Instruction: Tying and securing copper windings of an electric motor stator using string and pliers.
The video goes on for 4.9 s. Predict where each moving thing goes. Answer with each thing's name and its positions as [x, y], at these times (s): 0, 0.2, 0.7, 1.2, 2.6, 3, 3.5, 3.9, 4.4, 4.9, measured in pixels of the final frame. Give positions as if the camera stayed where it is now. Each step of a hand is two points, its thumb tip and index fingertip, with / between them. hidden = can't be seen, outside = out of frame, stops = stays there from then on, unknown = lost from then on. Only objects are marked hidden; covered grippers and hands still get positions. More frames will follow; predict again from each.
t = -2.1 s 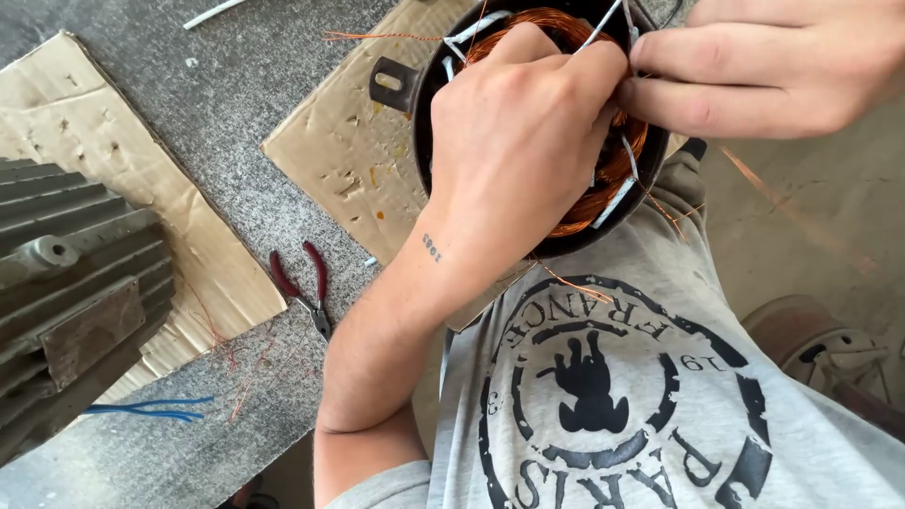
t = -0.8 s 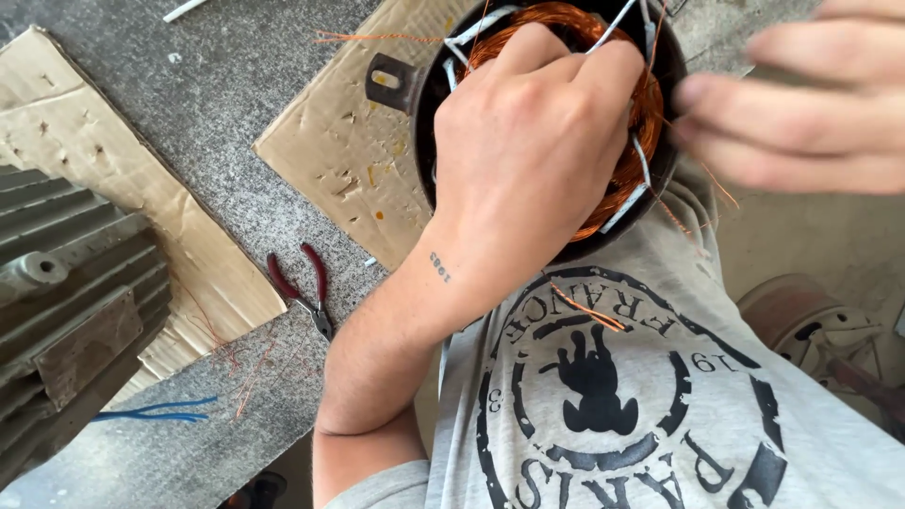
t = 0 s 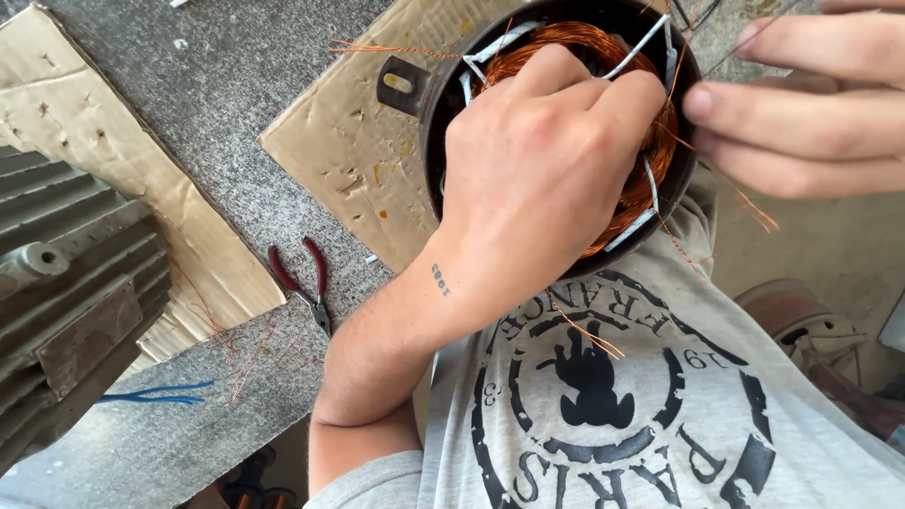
long twisted copper wire lead: [721, 177] [674, 118] [710, 186] [695, 80] [702, 178] [703, 201] [696, 57] [685, 119] [691, 132] [699, 151]
left hand: [615, 113]/[605, 144] [617, 115]/[604, 144] [609, 117]/[597, 142] [617, 117]/[605, 136] [609, 117]/[605, 141] [606, 113]/[603, 140] [616, 89]/[607, 135] [582, 111]/[586, 135] [604, 104]/[589, 141] [595, 98]/[588, 130]
right hand: [760, 87]/[707, 135] [686, 125]/[664, 129] [706, 91]/[666, 125] [681, 121]/[641, 120] [744, 116]/[692, 119] [677, 138]/[657, 111] [656, 100]/[658, 102] [716, 41]/[770, 93] [680, 137]/[634, 124] [643, 107]/[639, 101]

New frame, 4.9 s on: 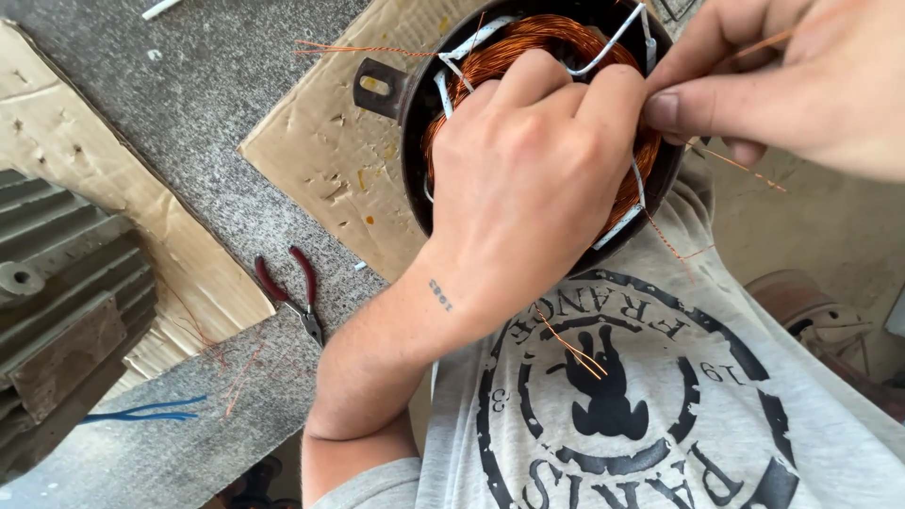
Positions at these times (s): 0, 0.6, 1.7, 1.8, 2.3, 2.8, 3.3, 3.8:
long twisted copper wire lead: [714, 153] [701, 85] [659, 109] [670, 57] [646, 75] [758, 165] [738, 57] [649, 113]
left hand: [600, 104]/[592, 139] [612, 107]/[591, 148] [614, 93]/[589, 145] [608, 95]/[589, 145] [616, 101]/[590, 137] [627, 86]/[597, 137] [639, 95]/[622, 136] [635, 100]/[602, 148]
right hand: [652, 108]/[648, 102] [745, 152]/[682, 115] [742, 99]/[671, 99] [692, 106]/[640, 100] [699, 126]/[635, 104] [641, 115]/[644, 115] [731, 129]/[666, 113] [661, 112]/[647, 82]

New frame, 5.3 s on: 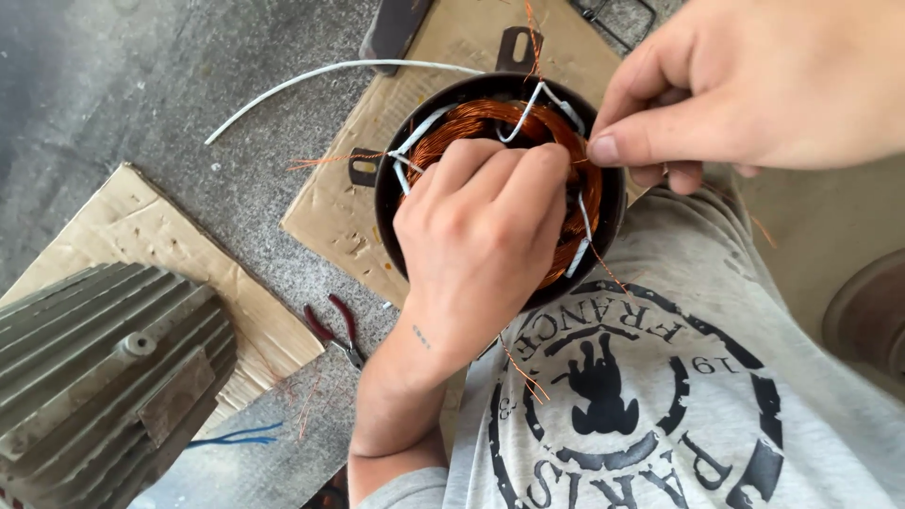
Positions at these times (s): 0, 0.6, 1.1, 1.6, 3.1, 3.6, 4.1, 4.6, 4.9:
long twisted copper wire lead: [591, 160] [597, 125] [596, 161] [657, 142] [586, 155] [640, 179] [579, 174] [580, 178] [588, 174]
left hand: [546, 154]/[543, 190] [539, 164]/[524, 214] [547, 161]/[543, 196] [535, 169]/[547, 191] [537, 172]/[522, 211] [531, 166]/[536, 193] [531, 176]/[532, 200] [534, 177]/[535, 200] [537, 170]/[540, 192]
right hand: [598, 150]/[604, 167] [598, 164]/[581, 151] [614, 152]/[595, 138] [753, 51]/[755, 71] [585, 159]/[585, 146] [729, 123]/[696, 119] [611, 196]/[576, 171] [628, 219]/[596, 182] [599, 206]/[589, 186]

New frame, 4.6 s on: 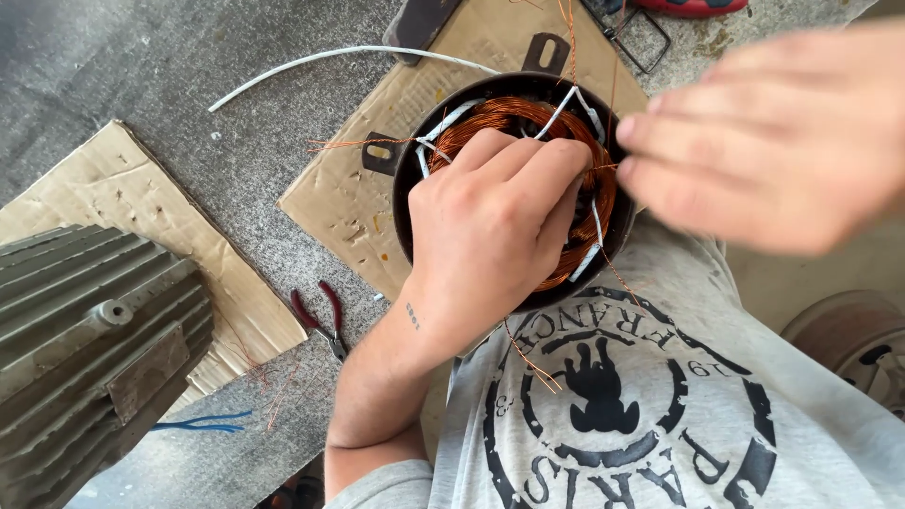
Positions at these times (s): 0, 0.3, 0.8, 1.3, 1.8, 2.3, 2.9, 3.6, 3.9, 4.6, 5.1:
long twisted copper wire lead: [608, 165] [617, 162] [655, 200] [636, 97] [645, 214] [601, 163] [626, 152] [696, 175] [658, 151] [648, 133] [643, 150]
left hand: [564, 161]/[562, 184] [568, 154]/[568, 177] [566, 154]/[559, 184] [564, 151]/[561, 182] [565, 153]/[565, 175] [564, 147]/[558, 185] [569, 149]/[559, 182] [573, 147]/[566, 193] [574, 147]/[574, 183] [586, 152]/[580, 186] [575, 153]/[589, 173]
right hand: [653, 207]/[621, 172] [628, 192]/[615, 175] [625, 142]/[603, 135] [633, 136]/[611, 138] [625, 160]/[602, 139] [613, 158]/[601, 144] [686, 152]/[644, 142] [616, 153]/[614, 163] [690, 111]/[657, 67] [614, 164]/[614, 170] [747, 143]/[730, 90]

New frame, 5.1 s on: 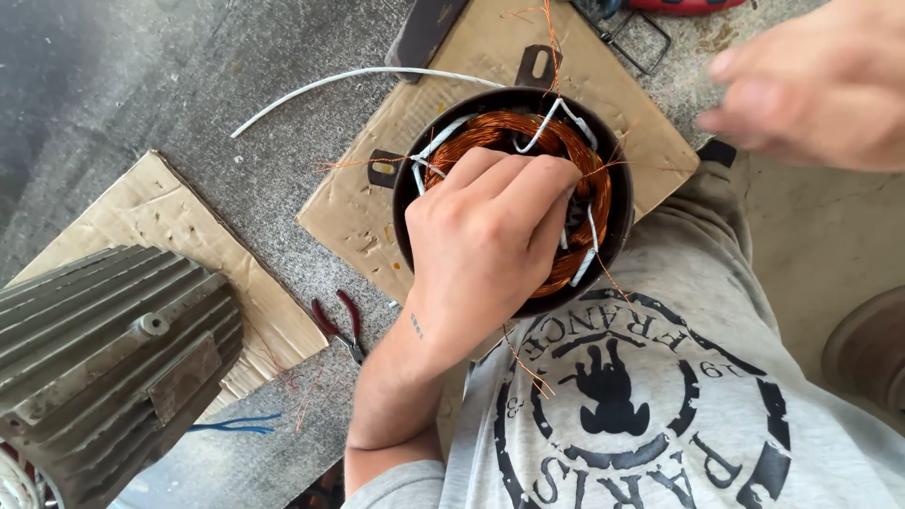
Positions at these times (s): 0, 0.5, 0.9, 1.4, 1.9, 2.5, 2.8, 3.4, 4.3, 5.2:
long twisted copper wire lead: [617, 163] [588, 169] [634, 173] [645, 162] [637, 117] [601, 167] [651, 126] [631, 166] [643, 156] [607, 183]
left hand: [551, 168]/[566, 187] [561, 168]/[558, 196] [567, 164]/[577, 182] [567, 172]/[577, 184] [564, 172]/[582, 173] [583, 167]/[587, 165] [573, 172]/[588, 164] [551, 175]/[585, 176] [553, 174]/[572, 174] [573, 171]/[576, 176]
right hand: [735, 145]/[713, 95] [617, 170]/[595, 156] [598, 153]/[602, 183] [665, 135]/[667, 117] [631, 138]/[601, 138] [610, 171]/[608, 169] [638, 156]/[606, 146] [635, 167]/[641, 172] [686, 159]/[681, 90] [617, 173]/[642, 175]

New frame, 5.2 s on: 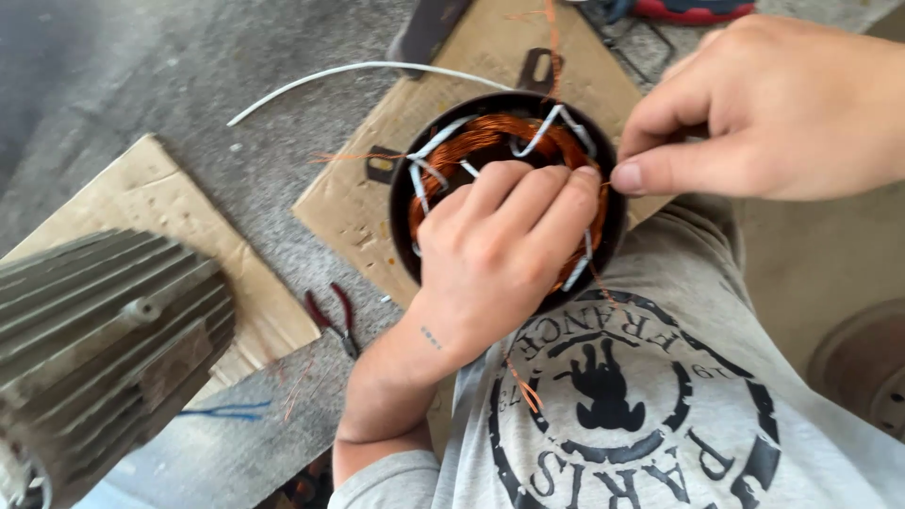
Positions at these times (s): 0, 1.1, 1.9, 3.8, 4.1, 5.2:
long twisted copper wire lead: [611, 184] [645, 167] [671, 158] [776, 100] [656, 130] [692, 112]
left hand: [583, 168]/[585, 173] [565, 158]/[578, 177] [533, 189]/[518, 208] [525, 174]/[517, 199] [368, 318]/[372, 307] [401, 321]/[386, 309]
right hand: [622, 174]/[645, 178] [667, 162]/[688, 175] [582, 198]/[583, 156] outside [733, 119]/[709, 108] [574, 128]/[596, 147]

